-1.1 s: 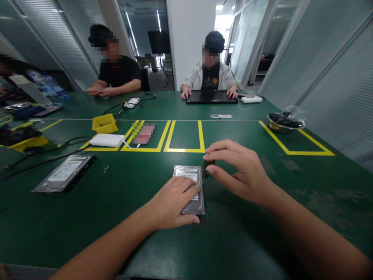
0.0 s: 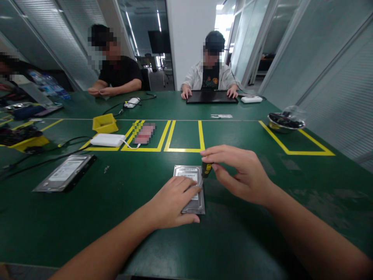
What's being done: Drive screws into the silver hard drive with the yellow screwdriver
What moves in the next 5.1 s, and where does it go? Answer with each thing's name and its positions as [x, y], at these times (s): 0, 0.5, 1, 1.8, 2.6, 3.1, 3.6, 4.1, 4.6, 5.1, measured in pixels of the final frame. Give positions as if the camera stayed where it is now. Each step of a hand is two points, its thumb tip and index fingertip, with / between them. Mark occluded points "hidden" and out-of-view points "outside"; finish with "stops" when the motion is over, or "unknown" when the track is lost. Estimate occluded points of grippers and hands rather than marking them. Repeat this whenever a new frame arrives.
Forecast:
right hand: [218, 167]/[203, 164] [217, 168]/[203, 164] [217, 168]/[202, 163] [216, 166]/[201, 164] [213, 167]/[202, 164] [209, 168]/[203, 163] [207, 170]/[209, 162] [207, 170]/[208, 165] [208, 167]/[208, 163] [212, 164]/[206, 161]

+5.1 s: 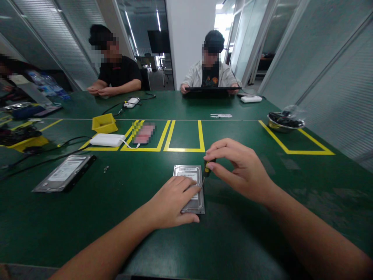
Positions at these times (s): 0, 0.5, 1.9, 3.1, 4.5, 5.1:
right hand: [211, 164]/[206, 161] [215, 165]/[203, 159] [214, 167]/[204, 161] [212, 163]/[205, 155] [209, 167]/[207, 163] [207, 170]/[204, 159]

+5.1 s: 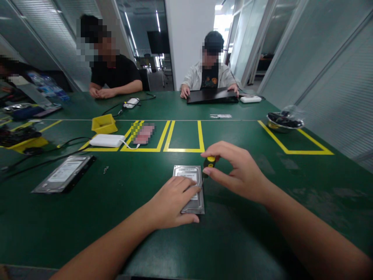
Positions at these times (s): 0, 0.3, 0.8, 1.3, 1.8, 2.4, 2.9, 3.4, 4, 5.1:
yellow and black screwdriver: [207, 169] [208, 167] [215, 160] [218, 155] [217, 165] [221, 175] stops
left hand: [200, 224]/[202, 191] [200, 224]/[202, 191] [200, 223]/[202, 191] [200, 224]/[201, 191] [199, 225]/[202, 192] [198, 225]/[201, 192] [193, 221]/[202, 190] [196, 218]/[203, 189] [198, 221]/[203, 189] [107, 164]/[103, 166]
right hand: [206, 170]/[203, 159] [205, 172]/[199, 155] [214, 163]/[207, 141] [215, 159]/[215, 152] [218, 166]/[217, 160] [227, 185]/[224, 179] [223, 184]/[223, 178] stops

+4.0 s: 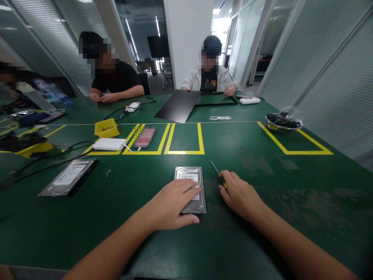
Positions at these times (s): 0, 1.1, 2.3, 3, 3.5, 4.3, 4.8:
left hand: [198, 222]/[202, 191] [109, 168]/[106, 169] [113, 167]/[108, 171] stops

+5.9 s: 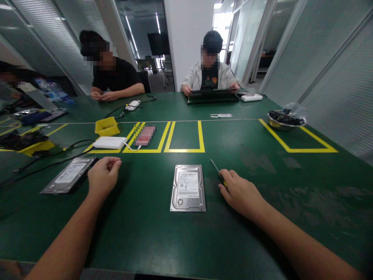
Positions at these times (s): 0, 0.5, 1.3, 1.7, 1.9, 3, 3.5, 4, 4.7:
yellow and black screwdriver: [221, 177] [222, 177] [221, 178] [221, 178] [221, 178] [221, 178] [221, 178] [220, 179] [235, 164]
small metal screw: [121, 161] [161, 183] [172, 199] [171, 206] [172, 208] [173, 210] [172, 211] [172, 211] hidden
left hand: [120, 162]/[119, 161] [160, 180]/[158, 183] [169, 200]/[173, 202] [167, 207]/[170, 210] [168, 210]/[171, 213] stops
right hand: [222, 184]/[221, 177] [221, 186]/[221, 178] [222, 187]/[219, 176] [221, 187]/[219, 176] [222, 188]/[219, 176] [222, 187]/[219, 176] [221, 188]/[219, 176] [225, 190]/[219, 175] [240, 164]/[243, 157]

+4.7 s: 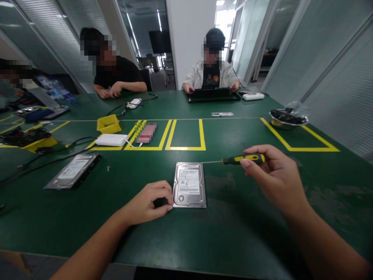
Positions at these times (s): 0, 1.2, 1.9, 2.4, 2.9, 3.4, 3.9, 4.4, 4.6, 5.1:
yellow and black screwdriver: [236, 160] [236, 147] [241, 145] [231, 148] [214, 161] [213, 162] [212, 162] [197, 165] [193, 167] [191, 169]
silver hard drive: [189, 184] [195, 179] [202, 173] [203, 173] [203, 174] [203, 174] [202, 175] [202, 177] stops
left hand: [170, 206]/[172, 207] [177, 200]/[180, 201] [185, 192]/[188, 194] [187, 193]/[190, 194] [185, 193]/[189, 193] [185, 195]/[188, 196] [185, 194]/[188, 196] [185, 194]/[187, 194] stops
right hand: [241, 160]/[244, 153] [241, 139]/[240, 130] [239, 145]/[240, 136] [231, 133]/[234, 139] [209, 145]/[209, 152] [207, 147]/[208, 152] [206, 146]/[208, 152] [193, 156]/[195, 157] [189, 161]/[192, 161] [186, 164]/[188, 164]

